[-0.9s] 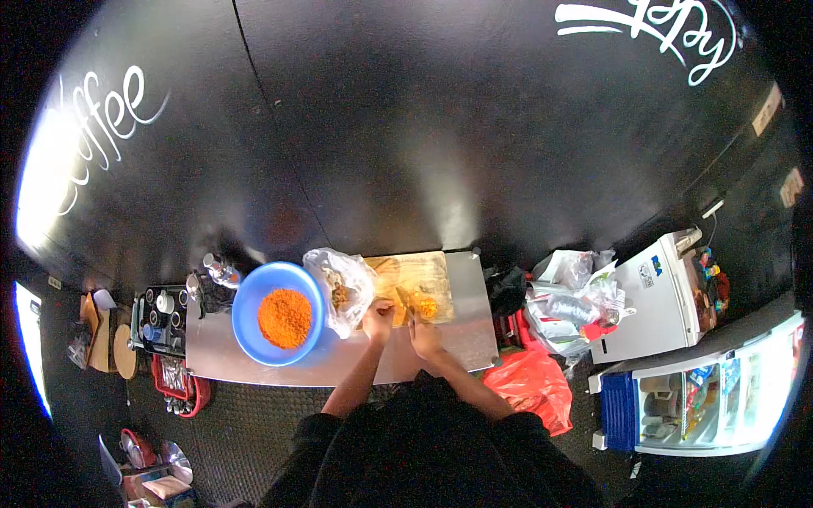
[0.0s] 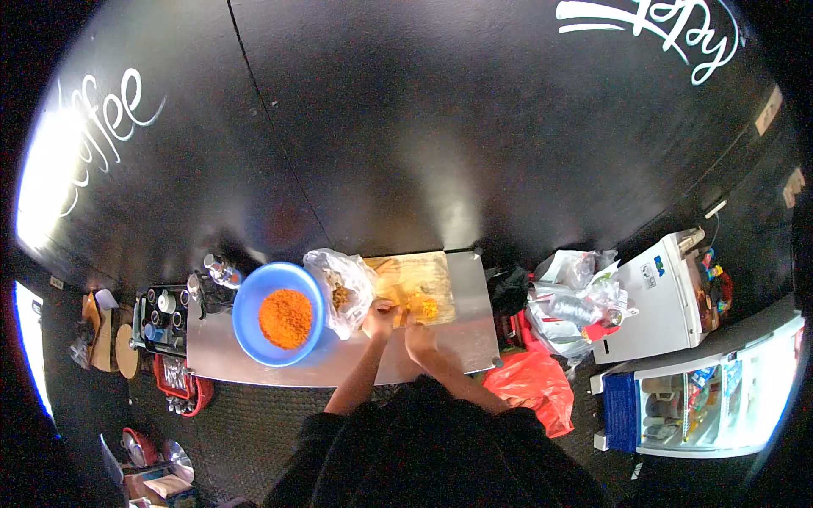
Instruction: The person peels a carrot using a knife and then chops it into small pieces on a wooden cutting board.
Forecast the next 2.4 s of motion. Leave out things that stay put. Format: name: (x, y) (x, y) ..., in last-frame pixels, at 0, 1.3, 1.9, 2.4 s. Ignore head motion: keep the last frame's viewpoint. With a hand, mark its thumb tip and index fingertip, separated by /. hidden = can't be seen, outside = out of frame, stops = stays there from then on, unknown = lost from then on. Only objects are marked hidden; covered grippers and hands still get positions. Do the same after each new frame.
black-handled kitchen knife: (408, 317) (424, 316) (431, 313) (430, 310)
pile of chopped carrot pieces: (426, 309) (424, 305) (416, 311) (410, 313)
left hand: (399, 307)/(392, 304) (404, 297)/(411, 292) (404, 290)/(406, 294) (402, 294)/(401, 289)
right hand: (408, 327)/(415, 322) (430, 307)/(424, 323) (437, 304)/(433, 319) (434, 303)/(432, 315)

